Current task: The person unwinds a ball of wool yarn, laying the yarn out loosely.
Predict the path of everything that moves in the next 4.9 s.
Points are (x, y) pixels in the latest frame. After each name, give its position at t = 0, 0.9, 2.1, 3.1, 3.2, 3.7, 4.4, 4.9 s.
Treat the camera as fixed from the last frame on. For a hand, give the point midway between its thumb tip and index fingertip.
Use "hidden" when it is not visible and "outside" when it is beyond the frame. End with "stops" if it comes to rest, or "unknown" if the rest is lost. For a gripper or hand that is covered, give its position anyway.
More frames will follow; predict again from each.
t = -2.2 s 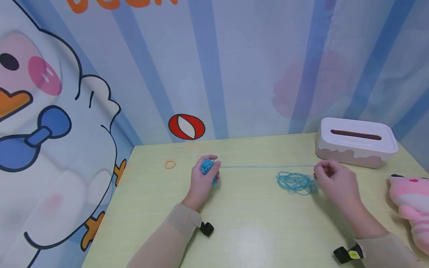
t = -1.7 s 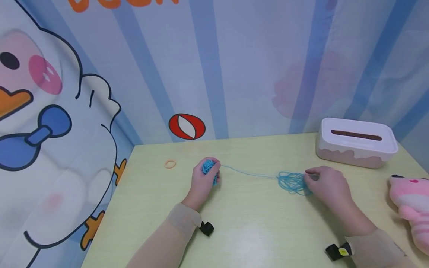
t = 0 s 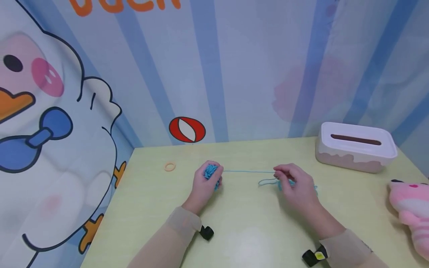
loose blue yarn: (285, 184) (296, 187) (295, 186) (296, 187) (296, 187) (302, 187) (284, 186) (292, 186)
right hand: (270, 168) (305, 169) (304, 172) (224, 181) (225, 182) (245, 171) (277, 167) (295, 166)

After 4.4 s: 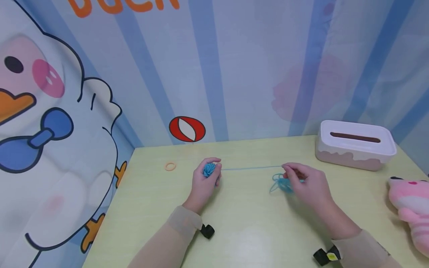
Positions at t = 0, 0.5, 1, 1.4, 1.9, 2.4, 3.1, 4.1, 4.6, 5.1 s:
loose blue yarn: (284, 184) (292, 185) (296, 185) (296, 185) (293, 184) (293, 184) (307, 184) (298, 184) stops
left hand: (220, 160) (216, 164) (217, 162) (210, 162) (214, 159) (218, 160) stops
right hand: (277, 165) (294, 165) (308, 164) (309, 169) (290, 163) (225, 173) (254, 168) (305, 167) (305, 171) (305, 175)

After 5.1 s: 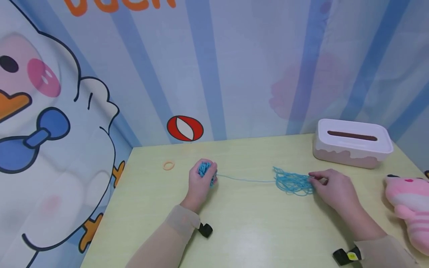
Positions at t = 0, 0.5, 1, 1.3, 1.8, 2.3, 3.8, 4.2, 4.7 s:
loose blue yarn: (294, 182) (287, 181) (280, 171) (288, 171) (288, 171) (293, 171) (285, 171) (291, 171) (291, 171)
right hand: (303, 174) (285, 183) (270, 168) (231, 170) (225, 171) (252, 165) (292, 160) (256, 162) (223, 171)

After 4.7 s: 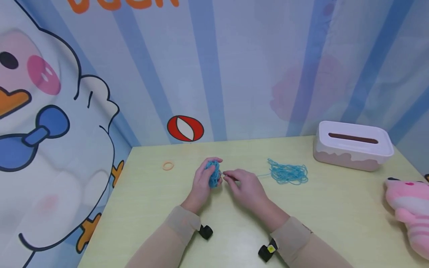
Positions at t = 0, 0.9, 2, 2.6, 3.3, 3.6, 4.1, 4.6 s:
blue yarn ball: (213, 172) (209, 169) (206, 170) (204, 168) (207, 171) stops
left hand: (217, 160) (219, 161) (206, 159) (211, 157) (218, 163) stops
right hand: (223, 172) (246, 164) (283, 157) (299, 161) (278, 163) (237, 166) (227, 171) (243, 162)

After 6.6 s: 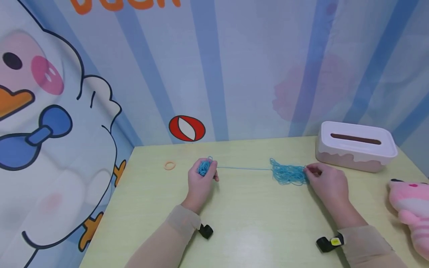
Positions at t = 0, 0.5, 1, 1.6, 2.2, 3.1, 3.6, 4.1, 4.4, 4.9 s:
loose blue yarn: (289, 173) (295, 173) (295, 173) (301, 174) (284, 173) (285, 174) (291, 174) (299, 174) (304, 174) (285, 174)
right hand: (298, 166) (261, 163) (228, 172) (257, 162) (283, 157) (291, 162) (236, 168) (252, 157) (263, 155) (290, 153)

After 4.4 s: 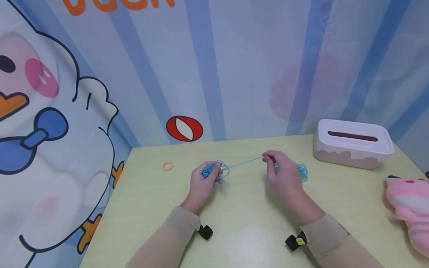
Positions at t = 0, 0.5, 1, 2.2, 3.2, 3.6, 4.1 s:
loose blue yarn: (302, 172) (282, 173) (289, 173) (277, 162) (284, 162) (274, 164) (282, 164)
left hand: (220, 162) (214, 162) (206, 159) (209, 160) stops
right hand: (261, 154) (287, 151) (305, 157) (272, 166) (245, 163) (273, 159) (295, 164)

